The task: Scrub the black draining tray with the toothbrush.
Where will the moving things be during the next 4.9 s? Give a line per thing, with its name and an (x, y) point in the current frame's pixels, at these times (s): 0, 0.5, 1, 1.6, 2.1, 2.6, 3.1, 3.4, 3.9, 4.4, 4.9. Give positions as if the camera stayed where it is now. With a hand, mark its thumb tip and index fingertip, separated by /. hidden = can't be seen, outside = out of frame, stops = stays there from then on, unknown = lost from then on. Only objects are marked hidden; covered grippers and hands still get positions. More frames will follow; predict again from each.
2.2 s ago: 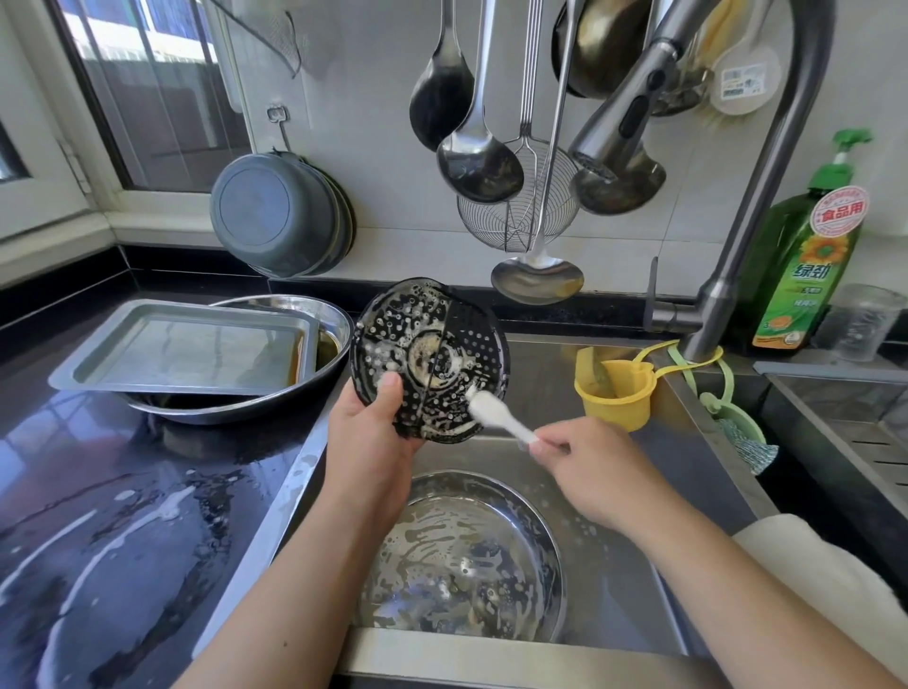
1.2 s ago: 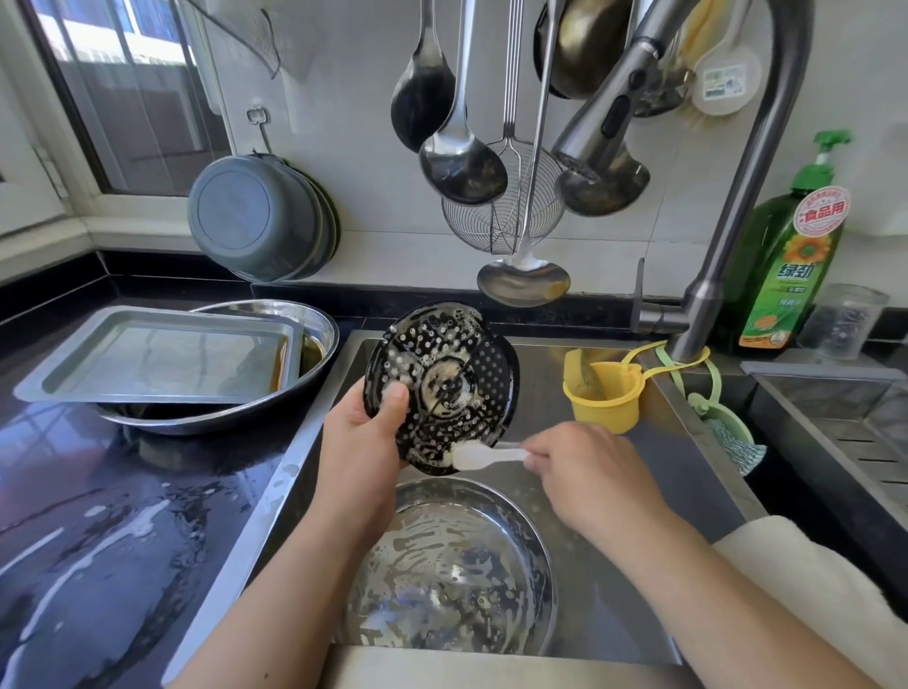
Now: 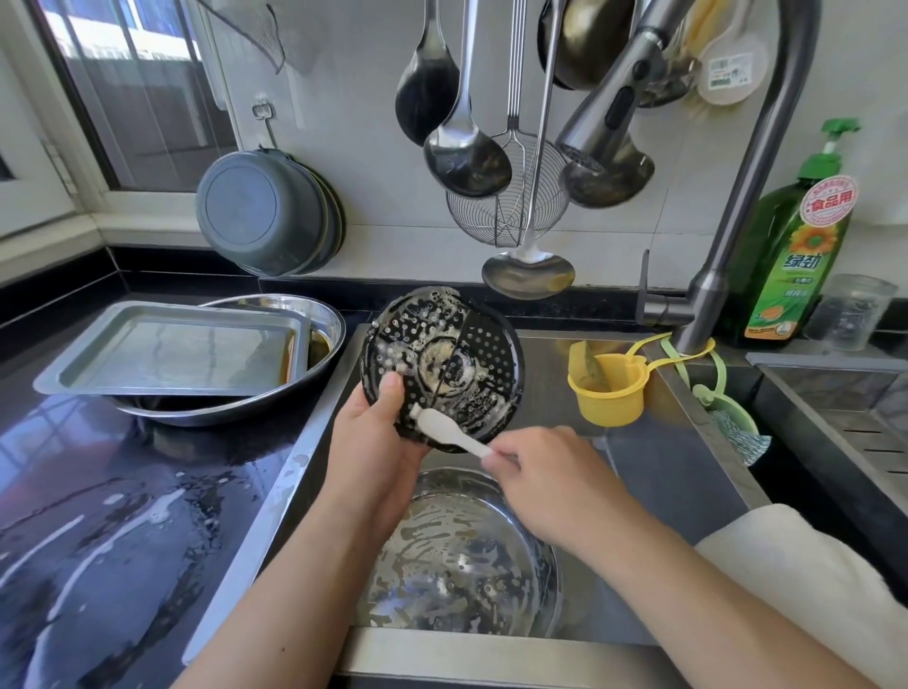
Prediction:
black round perforated draining tray: (443, 368) (448, 362) (466, 378) (491, 436) (492, 437) (490, 439) (481, 447) (483, 444) (474, 443) (420, 394) (422, 397)
white toothbrush: (463, 440) (445, 436) (461, 434) (533, 383) (461, 426) (460, 426) (450, 473) (468, 447) (469, 451) (520, 388) (500, 409)
left hand: (392, 376)/(411, 362) (387, 377)/(414, 352) (417, 375)/(450, 357) (448, 435)/(470, 403) (446, 440)/(459, 439) (448, 441)/(457, 433) (423, 432)/(446, 409) (424, 417)/(453, 421) (414, 442)/(435, 409) (398, 400)/(408, 390) (427, 412)/(408, 392)
right hand: (488, 449)/(509, 484) (465, 451)/(498, 485) (480, 446)/(513, 485) (545, 400)/(565, 438) (476, 442)/(503, 477) (476, 443)/(502, 479) (468, 482)/(510, 507) (489, 452)/(518, 481) (486, 461)/(520, 490) (531, 406)/(558, 454) (514, 422)/(544, 466)

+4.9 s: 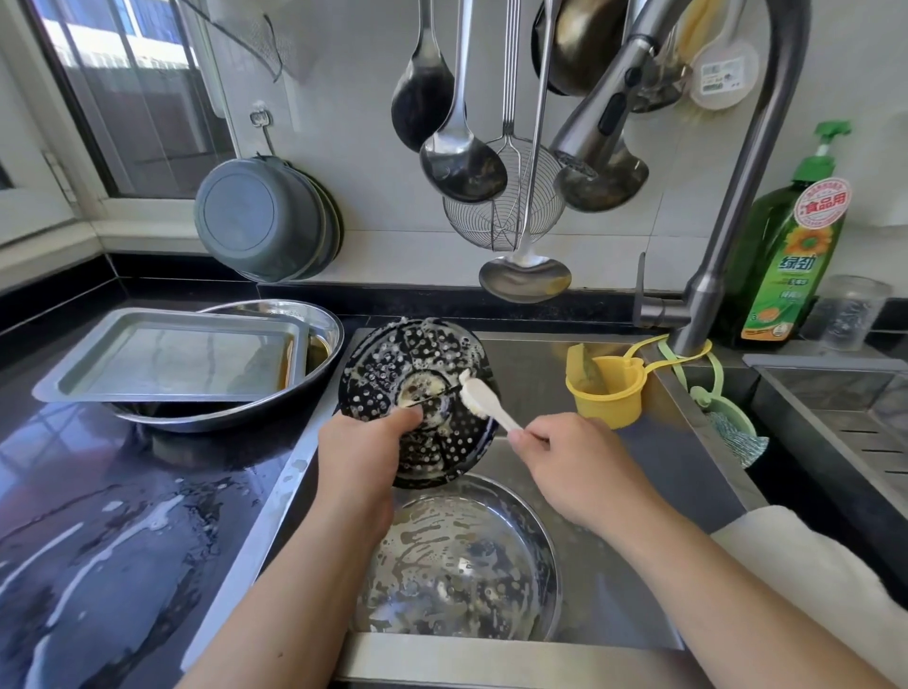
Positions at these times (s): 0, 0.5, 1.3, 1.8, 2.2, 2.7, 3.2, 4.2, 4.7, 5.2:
black round perforated draining tray: (420, 402) (431, 412) (432, 411) (425, 409) (401, 400) (418, 402) (419, 401) (417, 396) (410, 397) (406, 395)
white toothbrush: (498, 413) (482, 424) (519, 398) (518, 410) (498, 434) (478, 445) (466, 465) (459, 471) (471, 465) (487, 452)
left hand: (425, 416)/(406, 397) (435, 424)/(416, 406) (433, 426)/(418, 402) (429, 422)/(413, 400) (411, 415)/(391, 395) (422, 418)/(408, 396) (420, 415)/(410, 398) (417, 414)/(408, 394) (413, 413)/(399, 389) (407, 409)/(394, 389)
right hand: (512, 426)/(542, 469) (499, 434)/(527, 473) (535, 409)/(561, 456) (534, 418)/(553, 461) (512, 444)/(543, 484) (490, 456)/(522, 498) (479, 477)/(514, 515) (473, 482)/(511, 519) (483, 476)/(520, 514) (497, 462)/(536, 500)

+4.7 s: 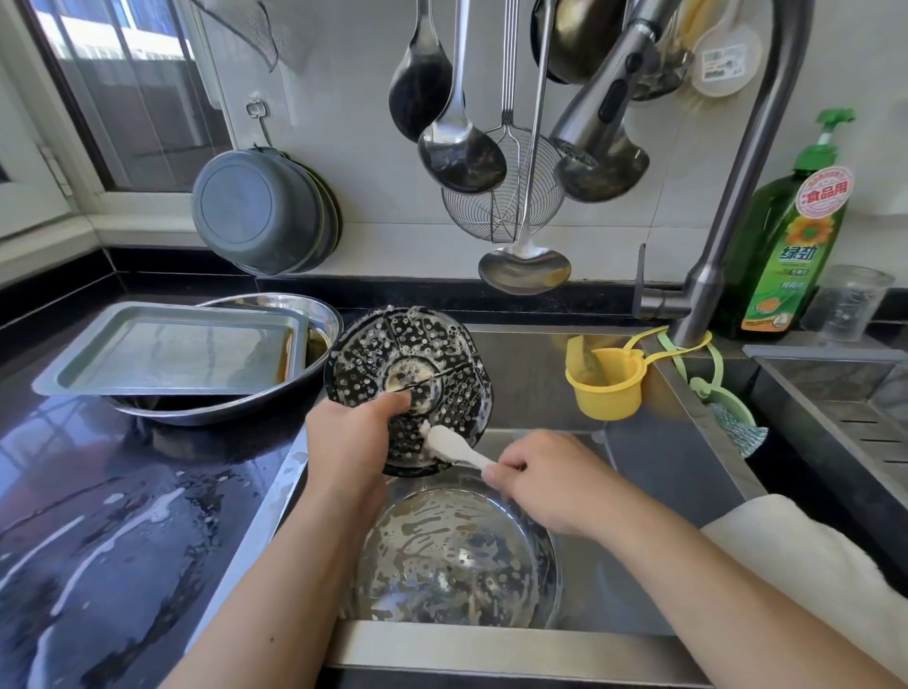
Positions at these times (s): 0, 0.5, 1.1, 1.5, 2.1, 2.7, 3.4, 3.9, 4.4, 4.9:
black round perforated draining tray: (410, 389) (406, 387) (408, 388) (404, 383) (413, 388) (423, 394) (445, 407) (411, 393) (428, 401) (436, 405)
white toothbrush: (471, 456) (487, 443) (510, 412) (474, 458) (499, 423) (508, 407) (521, 392) (511, 411) (517, 403) (506, 407)
left hand: (413, 405)/(399, 381) (408, 401)/(394, 381) (411, 398)/(394, 377) (407, 396)/(389, 376) (417, 401)/(401, 378) (425, 407)/(410, 387) (440, 417)/(433, 397) (414, 407)/(398, 385) (429, 413)/(418, 392) (435, 418)/(425, 397)
right hand: (483, 467)/(520, 504) (498, 453)/(536, 490) (520, 422)/(543, 462) (486, 464)/(520, 502) (509, 435)/(541, 473) (516, 419)/(552, 459) (534, 405)/(561, 447) (522, 422)/(548, 465) (526, 416)/(550, 463) (518, 419)/(550, 462)

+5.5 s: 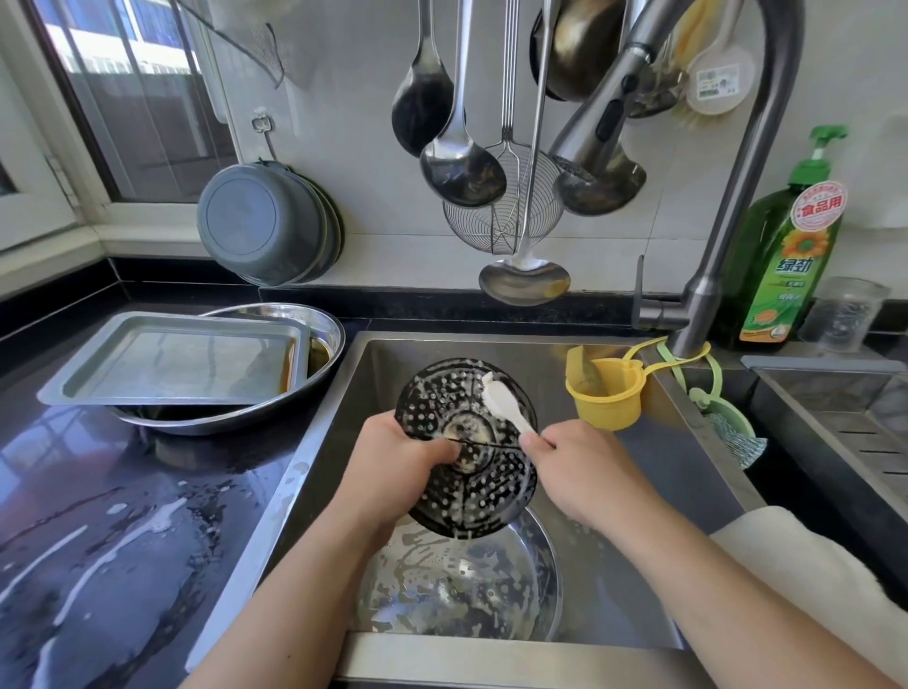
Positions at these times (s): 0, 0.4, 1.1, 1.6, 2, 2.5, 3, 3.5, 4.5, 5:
black round perforated draining tray: (465, 448) (476, 461) (482, 466) (482, 467) (484, 475) (481, 466) (472, 461) (461, 464) (431, 492) (464, 451)
white toothbrush: (515, 416) (507, 398) (520, 403) (505, 416) (494, 419) (465, 451) (499, 424) (557, 371) (530, 393) (513, 406)
left hand: (453, 457)/(453, 439) (462, 467)/(458, 455) (466, 470)/(466, 456) (467, 469)/(468, 448) (467, 477)/(471, 459) (463, 472)/(466, 453) (460, 468)/(460, 437) (426, 443)/(447, 444) (414, 478)/(417, 492) (418, 435)/(413, 435)
right hand: (527, 426)/(558, 470) (516, 408)/(548, 457) (525, 414)/(544, 462) (512, 424)/(544, 469) (504, 430)/(534, 473) (480, 461)/(522, 499) (508, 431)/(541, 473) (562, 388)/(566, 439) (536, 404)/(545, 455) (524, 419)/(541, 464)

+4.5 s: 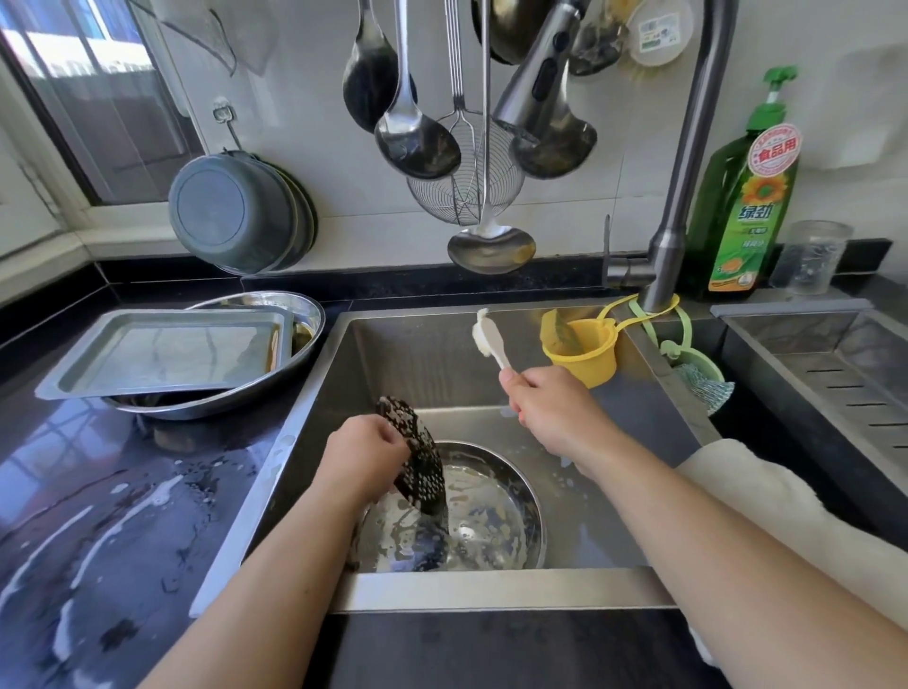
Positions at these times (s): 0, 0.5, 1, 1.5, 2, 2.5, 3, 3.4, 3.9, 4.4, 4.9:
black round perforated draining tray: (414, 455) (440, 413) (444, 411) (448, 405) (437, 402) (440, 401) (448, 418) (442, 401) (445, 408) (448, 410) (443, 404)
white toothbrush: (498, 354) (483, 368) (461, 385) (449, 385) (478, 370) (505, 353) (460, 369) (499, 353) (499, 355) (493, 353) (462, 379)
left hand: (397, 443)/(400, 455) (396, 402)/(389, 401) (422, 392)/(413, 386) (422, 391)/(427, 367) (415, 387)/(415, 365) (418, 386)/(420, 365) (438, 399)/(449, 381) (425, 389)/(430, 368) stops
right hand: (505, 364)/(515, 410) (494, 379)/(513, 420) (475, 398)/(504, 432) (465, 398)/(496, 434) (492, 383)/(519, 420) (511, 368)/(528, 410) (465, 385)/(495, 429) (504, 368)/(522, 412) (508, 367)/(534, 406) (500, 365)/(526, 406) (473, 394)/(505, 428)

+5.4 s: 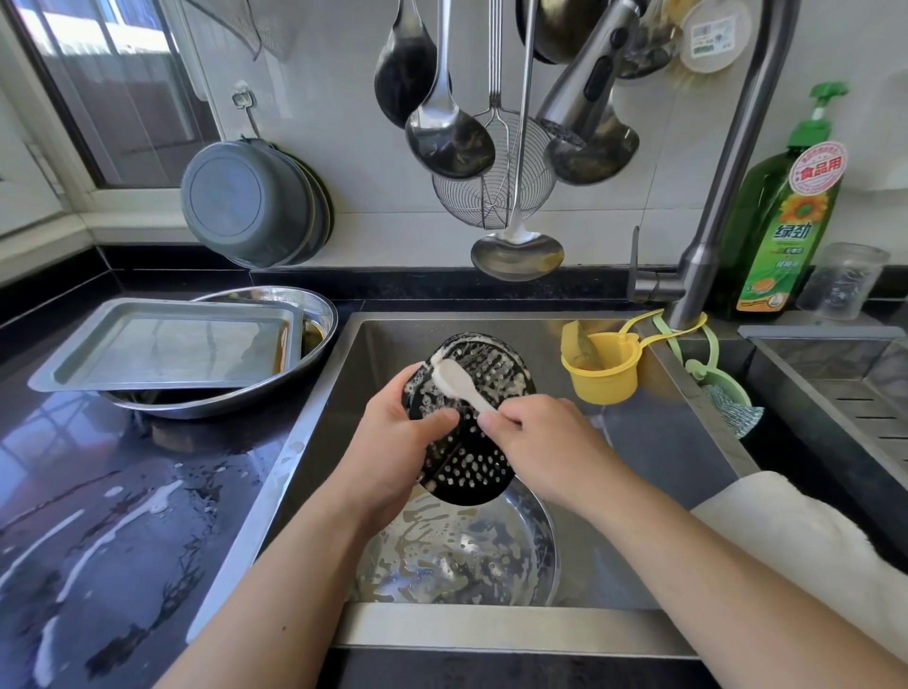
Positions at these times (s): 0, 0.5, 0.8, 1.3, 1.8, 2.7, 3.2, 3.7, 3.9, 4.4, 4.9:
black round perforated draining tray: (468, 419) (473, 416) (473, 411) (472, 411) (469, 391) (456, 372) (408, 354) (406, 356) (434, 365) (452, 374) (396, 352)
white toothbrush: (472, 395) (482, 383) (481, 381) (462, 411) (449, 429) (460, 403) (465, 413) (476, 409) (458, 417) (467, 413) (461, 421)
left hand: (453, 421)/(459, 377) (456, 438)/(477, 378) (455, 439)/(476, 376) (453, 451)/(478, 379) (433, 415)/(457, 355) (409, 369)/(452, 364) (370, 364)/(404, 349) (368, 365)/(396, 349) (395, 366)/(421, 354) (412, 366)/(443, 357) (344, 358)/(373, 334)
right hand: (483, 409)/(523, 450) (492, 399)/(526, 443) (492, 397)/(527, 440) (472, 426)/(510, 463) (464, 440)/(508, 474) (470, 416)/(502, 460) (479, 422)/(512, 464) (488, 421)/(523, 463) (473, 427)/(510, 469) (476, 425)/(519, 466) (472, 433)/(514, 473)

